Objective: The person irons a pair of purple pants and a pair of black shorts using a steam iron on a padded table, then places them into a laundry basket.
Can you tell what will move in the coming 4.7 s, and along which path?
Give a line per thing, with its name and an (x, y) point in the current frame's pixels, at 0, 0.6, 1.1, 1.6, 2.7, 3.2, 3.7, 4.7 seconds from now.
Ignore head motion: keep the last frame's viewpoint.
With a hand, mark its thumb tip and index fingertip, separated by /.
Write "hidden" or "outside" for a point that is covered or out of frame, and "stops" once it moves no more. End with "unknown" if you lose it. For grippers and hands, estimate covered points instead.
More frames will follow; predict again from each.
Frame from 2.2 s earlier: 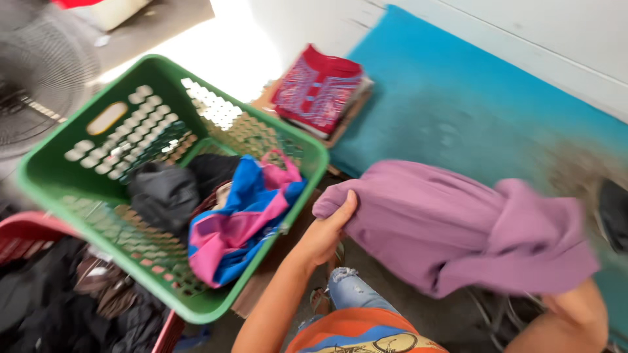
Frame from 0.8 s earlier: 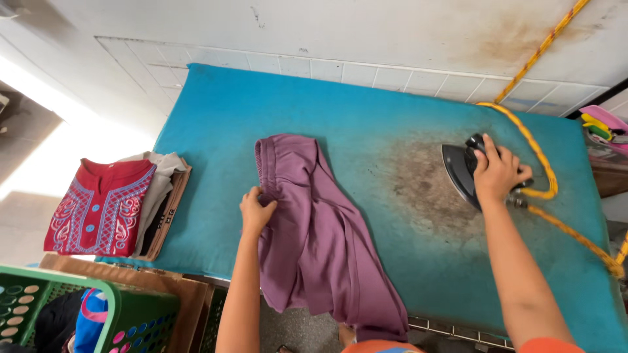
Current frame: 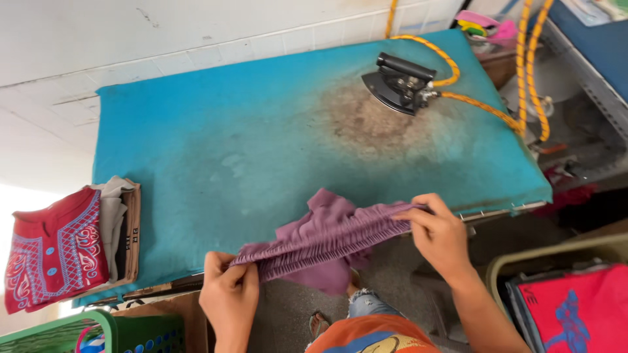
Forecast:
purple pants: (324, 243) (345, 338) (539, 202) hidden (315, 182) (312, 197) (316, 187) (324, 177)
left hand: (249, 269)/(254, 275) (225, 292)/(228, 302) unknown
right hand: (418, 221)/(395, 223) outside outside outside (501, 128)/(507, 129) (488, 167)/(504, 175) (464, 142)/(476, 150) (484, 121)/(483, 128)

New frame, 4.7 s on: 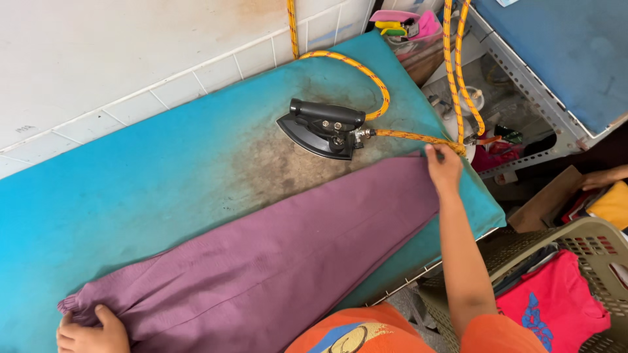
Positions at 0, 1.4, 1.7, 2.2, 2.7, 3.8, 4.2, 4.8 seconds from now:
purple pants: (265, 267) (268, 272) (273, 269) (247, 305) (247, 305) (247, 305) (247, 305) (217, 317)
black steam iron: (324, 129) (324, 129) (324, 129) (324, 129) (214, 298) (345, 242) (337, 142) (331, 154)
left hand: (99, 313)/(68, 320) (277, 285)/(249, 243) (264, 269)/(250, 240) (227, 286)/(208, 265) outside outside outside (352, 347)/(312, 300)
right hand: (430, 151)/(430, 156) (437, 175)/(443, 171) (436, 151)/(443, 167) (317, 157)/(332, 112) (190, 350)/(206, 308) (336, 257)/(356, 229) (328, 137)/(334, 108) (309, 248)/(307, 229)

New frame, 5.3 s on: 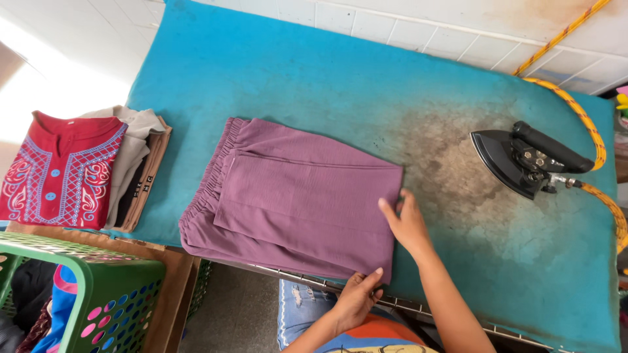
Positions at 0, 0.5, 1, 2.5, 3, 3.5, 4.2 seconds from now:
purple pants: (299, 204) (312, 209) (285, 198) (350, 217) (351, 193) (354, 213) (349, 204)
black steam iron: (525, 160) (525, 160) (525, 160) (336, 176) (363, 246) (391, 174) (439, 159)
left hand: (381, 274)/(368, 282) (341, 289)/(345, 277) (343, 276)/(313, 256) (308, 257)/(302, 261) (318, 158)/(308, 158) (327, 187)/(315, 166) (317, 233)/(301, 234)
right hand: (383, 207)/(403, 198) (367, 198)/(389, 174) (345, 161)/(363, 153) (311, 172)/(345, 175) (350, 284)/(373, 267) (381, 162)/(406, 164) (379, 241)/(391, 251)

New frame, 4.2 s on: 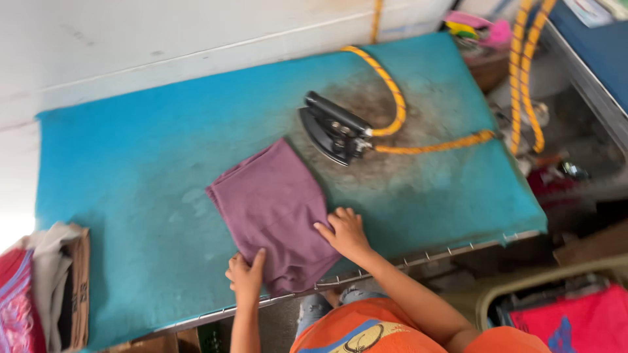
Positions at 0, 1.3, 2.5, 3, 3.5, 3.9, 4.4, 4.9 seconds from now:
purple pants: (275, 216) outside outside hidden hidden hidden hidden hidden
left hand: (264, 256)/(255, 264) outside outside outside outside outside outside outside
right hand: (317, 232)/(334, 234) outside outside outside outside outside outside outside

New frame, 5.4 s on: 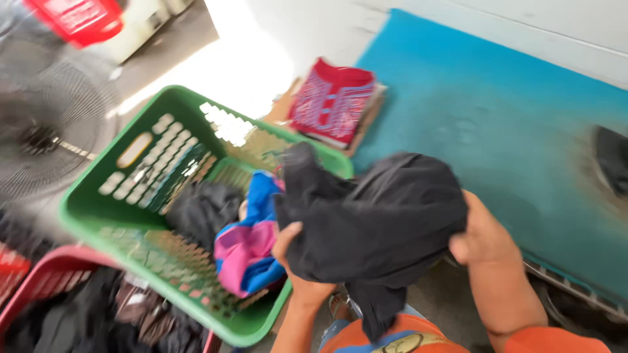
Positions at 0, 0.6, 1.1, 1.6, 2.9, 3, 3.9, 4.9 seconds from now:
black steam iron: (612, 159) outside outside stops
black shorts: (373, 226) (503, 186) (497, 191) outside outside outside (516, 212) (513, 194)
left hand: (347, 268)/(294, 238) (463, 195)/(438, 174) (462, 163)/(452, 156) (586, 70)/(570, 65) (485, 61)/(465, 50) (549, 19)/(533, 7) (409, 190)/(403, 177) (502, 191)/(504, 186)
right hand: (448, 250)/(436, 191) outside (548, 141)/(556, 130) outside outside outside outside (498, 204)/(509, 204)

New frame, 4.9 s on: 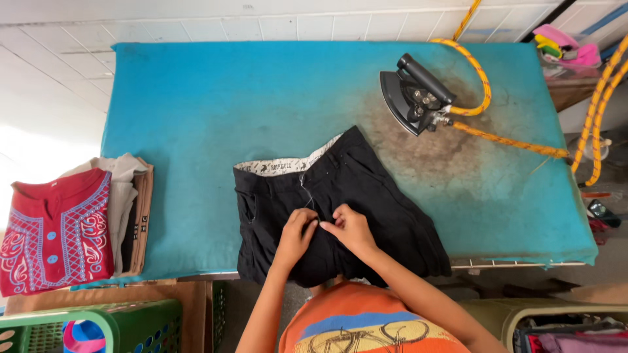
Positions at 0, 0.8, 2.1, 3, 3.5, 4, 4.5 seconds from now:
black steam iron: (416, 96) (416, 96) (416, 96) (304, 158) (258, 189) (239, 220) (251, 187)
black shorts: (334, 216) (334, 208) (331, 206) (318, 205) (292, 204) stops
left hand: (318, 225)/(318, 218) (331, 206)/(328, 209) (252, 196)/(233, 191) (242, 237)/(239, 240) (212, 247)/(212, 251) (214, 278)/(210, 274) (208, 280)/(206, 277)
right hand: (326, 230)/(338, 222) (350, 209)/(347, 213) (374, 156)/(385, 144) (298, 174)/(315, 158) (235, 198)/(266, 186) (214, 239)/(244, 220) (223, 193)/(257, 183)

